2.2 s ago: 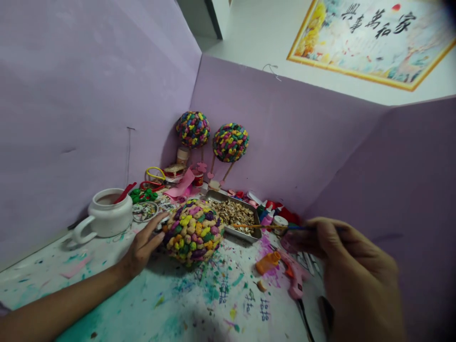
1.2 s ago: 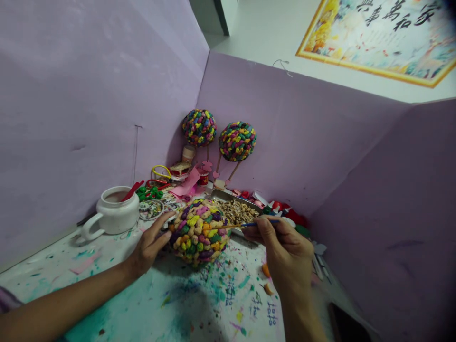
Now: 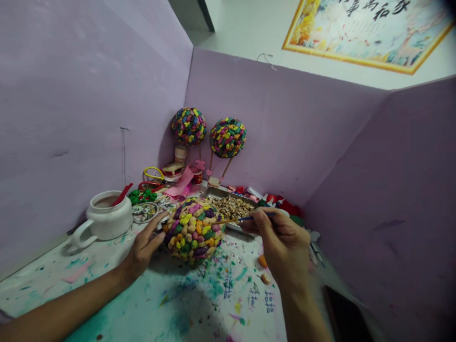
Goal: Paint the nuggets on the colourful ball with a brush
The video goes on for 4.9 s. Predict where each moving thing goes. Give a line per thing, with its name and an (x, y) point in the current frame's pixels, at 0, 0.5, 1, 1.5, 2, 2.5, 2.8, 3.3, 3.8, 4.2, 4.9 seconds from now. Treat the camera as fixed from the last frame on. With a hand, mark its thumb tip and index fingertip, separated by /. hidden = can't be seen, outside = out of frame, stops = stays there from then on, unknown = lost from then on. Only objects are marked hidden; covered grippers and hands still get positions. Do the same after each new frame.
thin blue-handled paintbrush: (246, 219) (245, 222) (241, 220) (241, 218) (239, 220) (241, 219) (245, 219) (243, 220) (238, 222) (235, 227) (253, 223)
right hand: (252, 210)/(250, 216) (251, 213)/(245, 220) (250, 210)/(246, 217) (251, 211)/(245, 217) (249, 214)/(244, 220) (252, 212)/(247, 218) (256, 212)/(250, 217) (254, 211)/(248, 218) (249, 217)/(242, 225) (243, 223)/(237, 230) (268, 219)/(259, 222)

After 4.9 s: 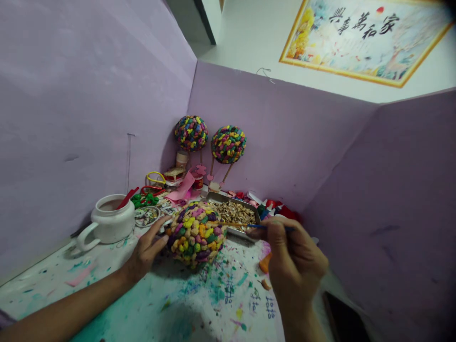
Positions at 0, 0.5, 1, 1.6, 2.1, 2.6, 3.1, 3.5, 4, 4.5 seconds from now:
partly painted colourful nugget ball: (195, 234) (192, 232) (194, 231) (191, 231) (204, 230) (207, 236) (207, 236) (207, 237) (206, 235) (203, 236)
thin blue-handled paintbrush: (256, 226) (235, 229) (232, 234) (228, 228) (240, 226) (235, 234) (238, 232) (241, 233) (243, 233) (237, 228)
small white tissue wad: (164, 228) (162, 224) (162, 223) (161, 223) (169, 231) (150, 221) (174, 205) (174, 208) hidden hidden
left hand: (168, 234)/(171, 218) (165, 229)/(168, 214) (165, 227)/(168, 214) (159, 229)/(165, 217) (168, 238)/(175, 219) (153, 223)/(162, 210) (172, 223)/(181, 219) (175, 214)/(181, 205) (180, 219)/(187, 212) (180, 214)/(190, 217)
right hand: (271, 222)/(262, 225) (249, 241)/(241, 231) (236, 241)/(230, 230) (235, 243)/(229, 234) (242, 248)/(238, 238) (245, 245)/(240, 239) (248, 244)/(241, 240) (249, 244)/(241, 240) (248, 244)/(242, 239) (243, 246)/(236, 236)

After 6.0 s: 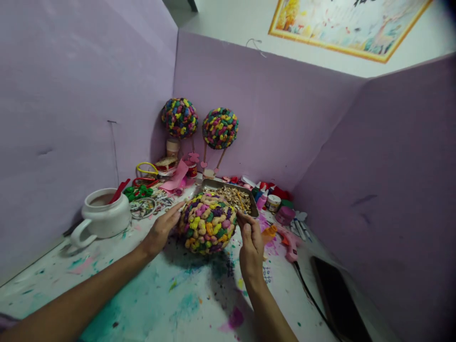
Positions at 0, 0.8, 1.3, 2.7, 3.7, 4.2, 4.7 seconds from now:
thin blue-handled paintbrush: (240, 215) (266, 202) (316, 212) (297, 197) (246, 205) (240, 206) (239, 206)
left hand: (182, 210)/(186, 202) (184, 222)/(187, 201) (180, 221)/(185, 201) (178, 216)/(182, 200) stops
right hand: (246, 222)/(240, 216) (282, 224)/(274, 211) (343, 198)/(321, 212) (346, 177)/(317, 193) (269, 187)/(254, 203) (261, 187)/(249, 203) (261, 186)/(248, 204)

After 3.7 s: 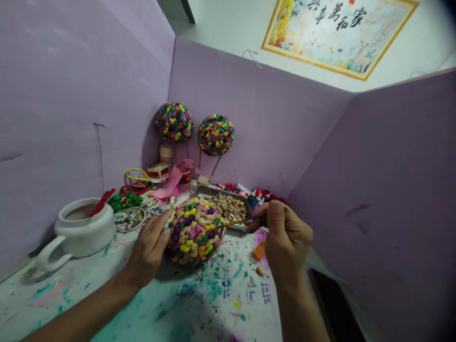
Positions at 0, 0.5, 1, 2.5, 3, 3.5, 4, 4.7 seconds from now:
thin blue-handled paintbrush: (247, 220) (239, 221) (238, 222) (235, 225) (236, 220) (236, 223) (245, 252) (236, 250)
right hand: (271, 202)/(254, 218) (263, 201)/(248, 218) (263, 200)/(248, 219) (259, 201)/(247, 223) (261, 201)/(249, 220) (260, 203)/(248, 221) (282, 265)/(264, 261) (266, 253)/(254, 255)

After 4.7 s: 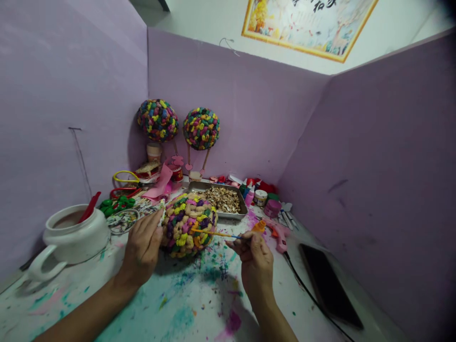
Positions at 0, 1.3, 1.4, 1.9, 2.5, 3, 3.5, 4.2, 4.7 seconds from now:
right hand: (254, 234)/(245, 238) (265, 235)/(250, 238) (266, 236)/(251, 238) (259, 240)/(245, 241) (254, 235)/(247, 236) (264, 235)/(254, 237) (249, 233)/(242, 235) (253, 230)/(247, 233) (262, 236)/(253, 238)

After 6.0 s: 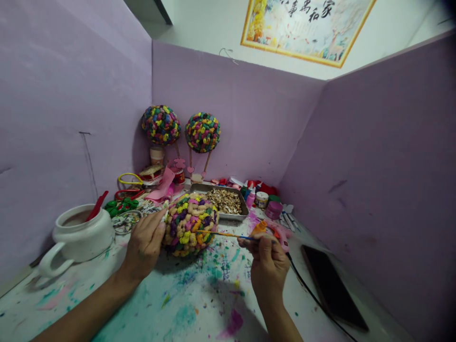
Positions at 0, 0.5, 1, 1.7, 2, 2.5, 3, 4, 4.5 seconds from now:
thin blue-handled paintbrush: (237, 236) (255, 245) (256, 221) (239, 217) (238, 216) (235, 214) (234, 216) (238, 204) (238, 207)
small white tissue wad: (165, 213) (169, 228) (171, 223) stops
left hand: (161, 223)/(168, 210) (169, 234)/(177, 216) (169, 238)/(176, 216) (168, 238)/(175, 214) (168, 237)/(175, 215) (168, 238)/(176, 216) (168, 237)/(175, 215) (165, 236)/(173, 212) (166, 234)/(174, 212)
right hand: (263, 237)/(255, 239) (289, 245)/(275, 249) (291, 221)/(275, 224) (261, 207)/(249, 217) (258, 208)/(246, 215) (250, 205)/(241, 214) (248, 204)/(240, 215) (242, 185)/(246, 204) (244, 184)/(246, 202)

